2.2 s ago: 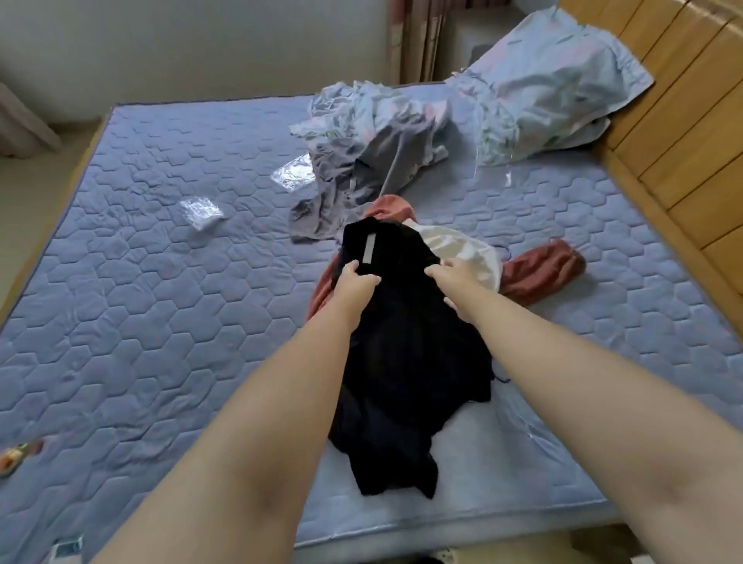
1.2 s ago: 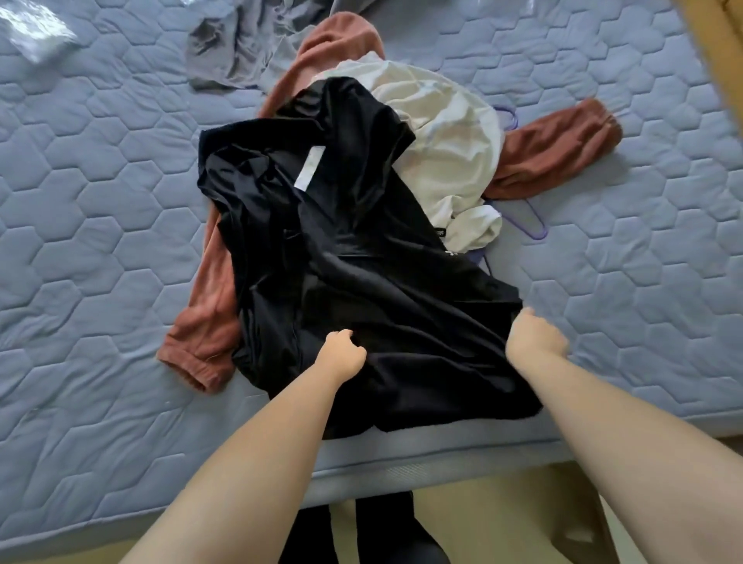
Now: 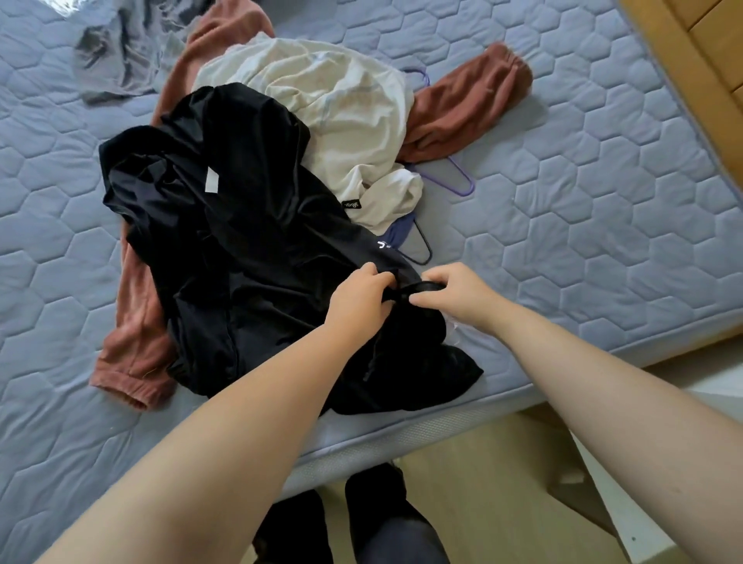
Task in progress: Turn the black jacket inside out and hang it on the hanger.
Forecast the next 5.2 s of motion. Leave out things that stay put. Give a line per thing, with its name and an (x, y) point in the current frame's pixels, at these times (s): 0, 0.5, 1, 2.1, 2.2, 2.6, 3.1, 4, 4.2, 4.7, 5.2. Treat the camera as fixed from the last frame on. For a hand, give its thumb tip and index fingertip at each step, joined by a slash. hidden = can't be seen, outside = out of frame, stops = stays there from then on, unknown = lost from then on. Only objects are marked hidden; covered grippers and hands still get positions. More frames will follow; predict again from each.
black jacket: (269, 262) (274, 267) (270, 271) (283, 269) (282, 271) (259, 261) (255, 266) (272, 258) (258, 260) (279, 269) (288, 271)
left hand: (392, 296)/(392, 281) (347, 264)/(344, 267) (330, 265)/(329, 268) (187, 371)/(169, 352) (186, 365)/(170, 360) (171, 356)/(167, 363) (152, 393)/(151, 393) (218, 389)/(225, 388) (241, 364)/(256, 365) (192, 434)/(202, 441) (244, 365)/(238, 358)
right hand: (409, 301)/(421, 306) (515, 287)/(513, 276) (498, 325)/(511, 318) (252, 365)/(267, 334) (218, 403)/(233, 345) (298, 335)/(286, 327) (237, 369)/(245, 333) (271, 313)/(267, 328) (254, 309)/(251, 340) (328, 308)/(331, 317) (294, 360)/(332, 354)

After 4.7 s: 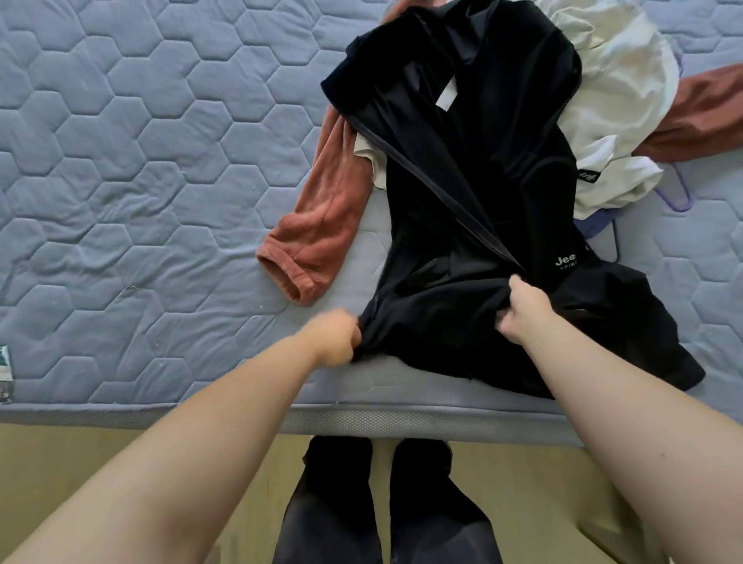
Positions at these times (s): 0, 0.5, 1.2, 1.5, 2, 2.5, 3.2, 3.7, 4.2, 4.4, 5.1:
black jacket: (482, 215) (482, 221) (470, 221) (462, 225) (443, 238) (446, 233) (443, 235) (479, 245) outside hidden hidden
left hand: (341, 343)/(344, 352) (404, 297)/(390, 288) (321, 291)/(325, 278) (370, 229)/(361, 214) (391, 106)/(384, 102) (335, 179)/(338, 185) (371, 148)/(379, 120) (466, 77)/(473, 56) unknown
right hand: (504, 273)/(494, 283) (458, 311)/(476, 320) (464, 297)/(468, 280) (434, 299)/(422, 291) (487, 220)/(475, 203) (476, 126)/(478, 99) (448, 125)/(458, 116) (521, 35)/(508, 18) unknown

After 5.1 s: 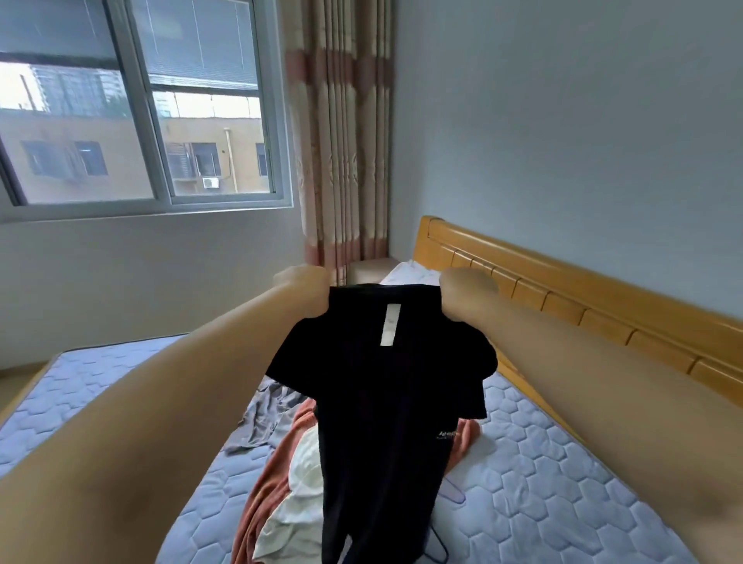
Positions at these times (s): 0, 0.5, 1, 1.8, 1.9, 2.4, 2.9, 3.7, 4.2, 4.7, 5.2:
black jacket: (385, 413) (398, 425) (383, 458) (402, 509) (400, 513) (384, 524) (397, 515) (461, 502) (580, 489) outside (705, 510)
purple hanger: (452, 488) (452, 488) (452, 488) (452, 488) (452, 488) (440, 481) (467, 486) (529, 344) (632, 269) outside outside
left hand: (316, 286)/(317, 284) (325, 308)/(328, 317) (337, 346)/(338, 349) (380, 472)/(383, 463) (387, 487)/(390, 480) (400, 527)/(399, 517) (423, 516)/(424, 509) (479, 357)/(488, 357) (562, 317)/(570, 308) (717, 321)/(706, 324) (737, 280)/(731, 292)
right hand: (457, 292)/(454, 298) (458, 299)/(456, 303) (437, 343)/(436, 339) (426, 489)/(423, 496) (435, 495)/(435, 503) (447, 489)/(449, 489) (510, 504)/(512, 503) (543, 388)/(543, 388) (644, 346)/(666, 349) outside outside

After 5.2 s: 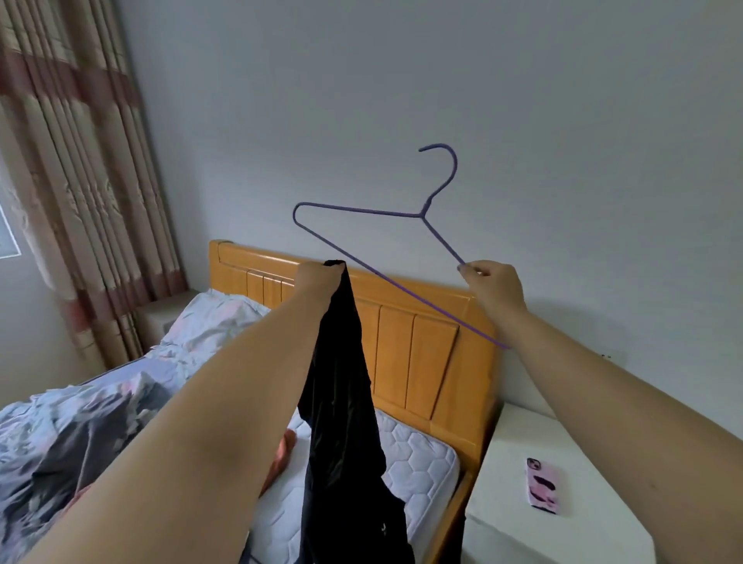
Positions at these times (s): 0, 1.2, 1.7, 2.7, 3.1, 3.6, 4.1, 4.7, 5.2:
black jacket: (345, 430) (390, 461) (370, 423) (339, 381) (334, 397) (329, 376) (348, 390) (354, 385) (364, 396)
purple hanger: (406, 250) (458, 349) (448, 331) (437, 299) (415, 314) (417, 297) (439, 304) (444, 315) (460, 323)
left hand: (341, 265)/(334, 275) (406, 282)/(411, 292) (412, 309)/(412, 306) (323, 239)/(328, 252) (360, 312)/(363, 314) (293, 269)/(297, 280) (296, 281)/(308, 285) (314, 257)/(316, 262) (292, 250)/(301, 264)
right hand: (466, 267)/(456, 271) (517, 335)/(522, 366) (483, 328)/(480, 349) (483, 285)/(471, 315) (452, 306)/(446, 331) (451, 291)/(448, 311) (473, 298)/(469, 316) (484, 312)/(480, 331) (500, 311)/(498, 333)

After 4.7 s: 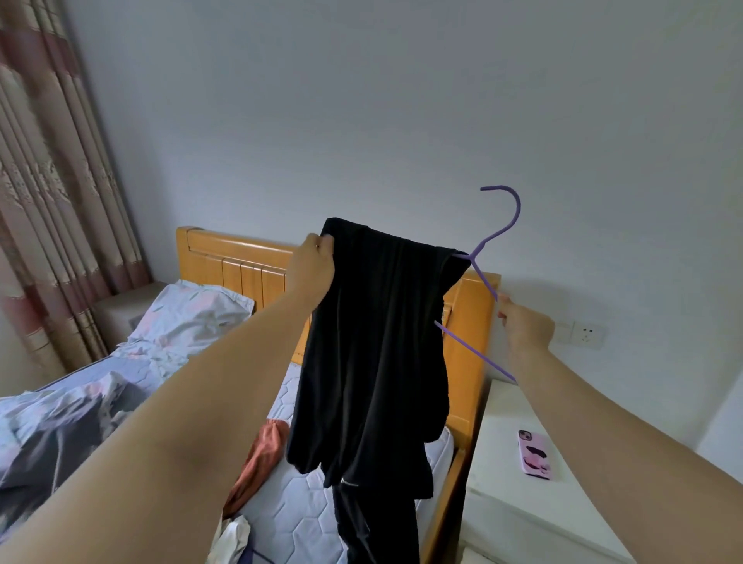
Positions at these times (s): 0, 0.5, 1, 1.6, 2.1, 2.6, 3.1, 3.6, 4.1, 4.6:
black jacket: (374, 372) (383, 383) (375, 406) (371, 400) (381, 402) (391, 424) (377, 436) (380, 448) (399, 429) (403, 416)
purple hanger: (459, 297) (475, 303) (449, 313) (419, 271) (412, 264) (342, 293) (341, 294) (371, 356) (362, 311) (375, 312)
left hand: (325, 241)/(325, 246) (299, 233)/(308, 248) (395, 276)/(382, 283) (394, 245)/(401, 251) (382, 233)/(389, 246) (311, 264)/(317, 277) (311, 272)/(318, 284) (347, 327)/(344, 326) (349, 303)/(352, 313) (350, 280)/(344, 301)
right hand: (504, 291)/(500, 311) (520, 290)/(516, 312) (493, 292)/(489, 313) (450, 319)/(449, 337) (433, 362)/(432, 363) (448, 339)/(442, 336) (465, 358)/(477, 363) (451, 301)/(459, 309) (424, 283)/(423, 301) (426, 291)/(447, 308)

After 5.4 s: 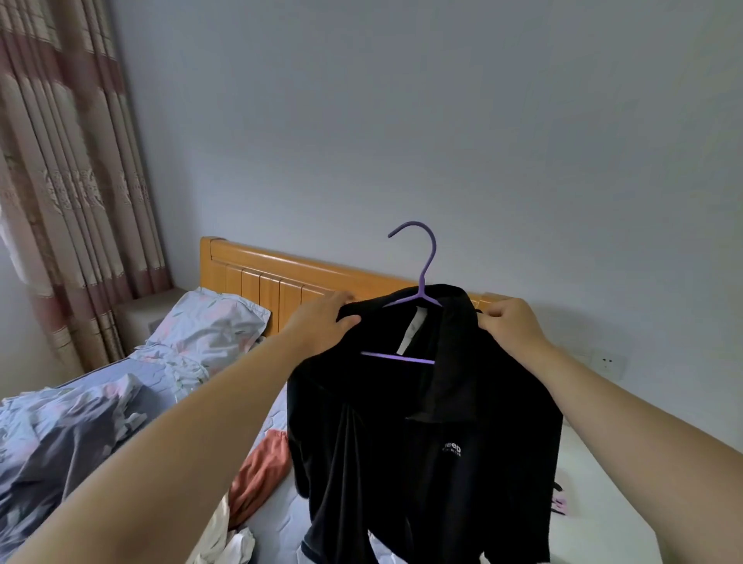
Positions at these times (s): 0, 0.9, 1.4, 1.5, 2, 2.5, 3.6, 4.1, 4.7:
black jacket: (424, 430) (430, 458) (435, 466) (432, 459) (420, 437) (410, 411) (389, 415) (414, 441) (438, 449)
purple hanger: (412, 323) (434, 357) (421, 361) (421, 353) (433, 326) (412, 287) (399, 291) (417, 316) (446, 320)
left hand: (357, 315)/(354, 301) (395, 306)/(397, 323) (374, 323)/(385, 316) (371, 317)/(387, 312) (396, 313)/(393, 315) (377, 277)/(376, 283) (363, 276)/(362, 281) (378, 297)/(378, 306) (360, 318)/(349, 308)
right hand: (469, 312)/(482, 336) (449, 311)/(444, 320) (463, 298)/(455, 325) (452, 310)/(454, 343) (466, 286)/(480, 301) (463, 315)/(492, 307) (492, 295)/(483, 298) (510, 298)/(505, 311) (473, 306)/(477, 316)

